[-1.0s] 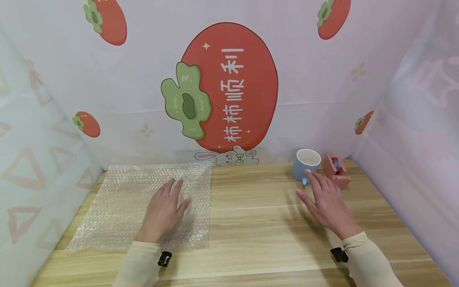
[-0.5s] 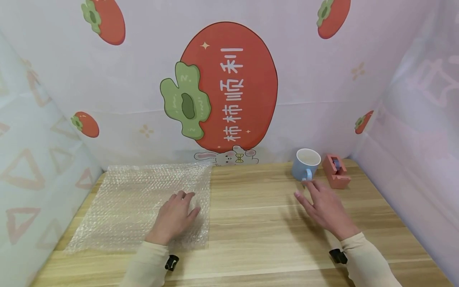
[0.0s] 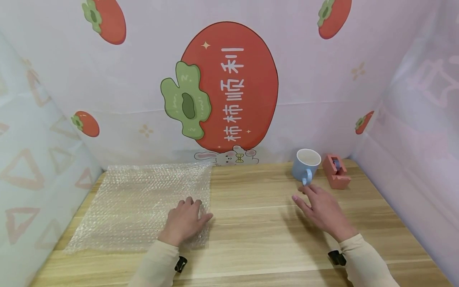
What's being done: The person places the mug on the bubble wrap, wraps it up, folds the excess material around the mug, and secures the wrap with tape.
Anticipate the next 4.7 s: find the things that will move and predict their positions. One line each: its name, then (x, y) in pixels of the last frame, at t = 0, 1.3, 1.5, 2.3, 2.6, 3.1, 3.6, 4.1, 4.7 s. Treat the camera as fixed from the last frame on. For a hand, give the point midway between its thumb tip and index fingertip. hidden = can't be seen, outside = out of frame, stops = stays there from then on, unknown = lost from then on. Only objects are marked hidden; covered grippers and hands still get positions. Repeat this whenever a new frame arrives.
clear bubble wrap sheet: (146, 206) (148, 206) (149, 206) (166, 207) (173, 208) (184, 208) (188, 209) stops
left hand: (201, 211) (199, 223) (199, 221) (215, 221) (222, 221) (234, 222) (242, 222) (244, 220) (220, 214)
right hand: (294, 194) (290, 199) (289, 199) (283, 201) (280, 202) (275, 202) (271, 202) (267, 203) (258, 209)

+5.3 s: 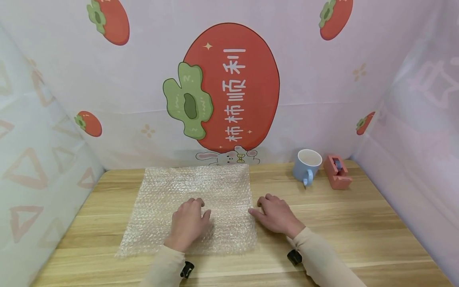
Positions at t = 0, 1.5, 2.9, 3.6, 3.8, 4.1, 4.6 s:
clear bubble wrap sheet: (191, 209) (199, 208) (237, 208) (245, 207) stops
left hand: (202, 211) (192, 210) (184, 207) (201, 211) (205, 214) (208, 218) (208, 219)
right hand: (251, 211) (253, 209) (291, 208) (299, 208) (299, 209) (300, 208) (304, 203)

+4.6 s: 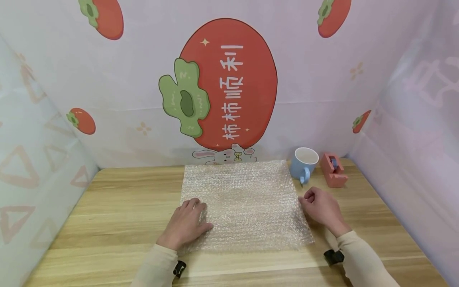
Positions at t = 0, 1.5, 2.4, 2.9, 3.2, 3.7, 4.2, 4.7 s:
light blue mug: (304, 163) (304, 163) (304, 163) (304, 163) (304, 163) (307, 162) (305, 161) (290, 164)
right hand: (301, 201) (298, 175) (301, 174) (302, 175) (302, 174) (305, 173) (304, 175) (292, 180)

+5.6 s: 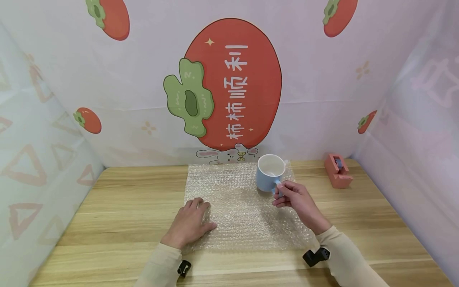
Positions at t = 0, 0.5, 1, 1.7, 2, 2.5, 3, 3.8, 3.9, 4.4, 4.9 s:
light blue mug: (270, 173) (260, 177) (252, 181) (247, 185) (244, 186) (243, 188) stops
right hand: (274, 190) (265, 195) (258, 198) (252, 201) (250, 203) (248, 205) (246, 206) (251, 198) (251, 194) (244, 184) (235, 181)

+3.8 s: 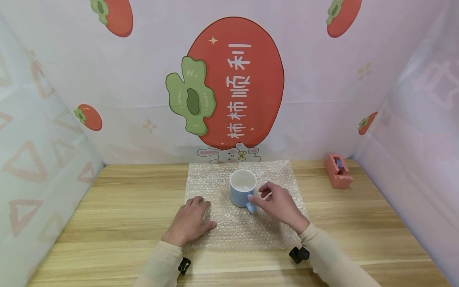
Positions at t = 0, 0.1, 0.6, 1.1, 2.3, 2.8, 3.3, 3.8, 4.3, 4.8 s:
right hand: (251, 197) (251, 193) (244, 184) (236, 180) (230, 185) (229, 185) (230, 184) (230, 183) (232, 180) (249, 182)

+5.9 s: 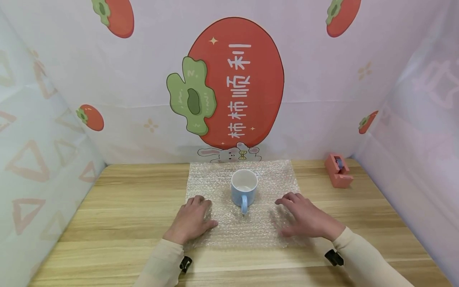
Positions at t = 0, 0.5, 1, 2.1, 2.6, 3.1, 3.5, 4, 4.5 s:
clear bubble wrap sheet: (238, 212) (238, 212) (238, 212) (238, 210) (238, 211) (235, 210) (231, 207) (227, 205) (224, 204)
right hand: (275, 219) (278, 234) (280, 234) (293, 228) (292, 220) (283, 198) (270, 187) (255, 179) (239, 179)

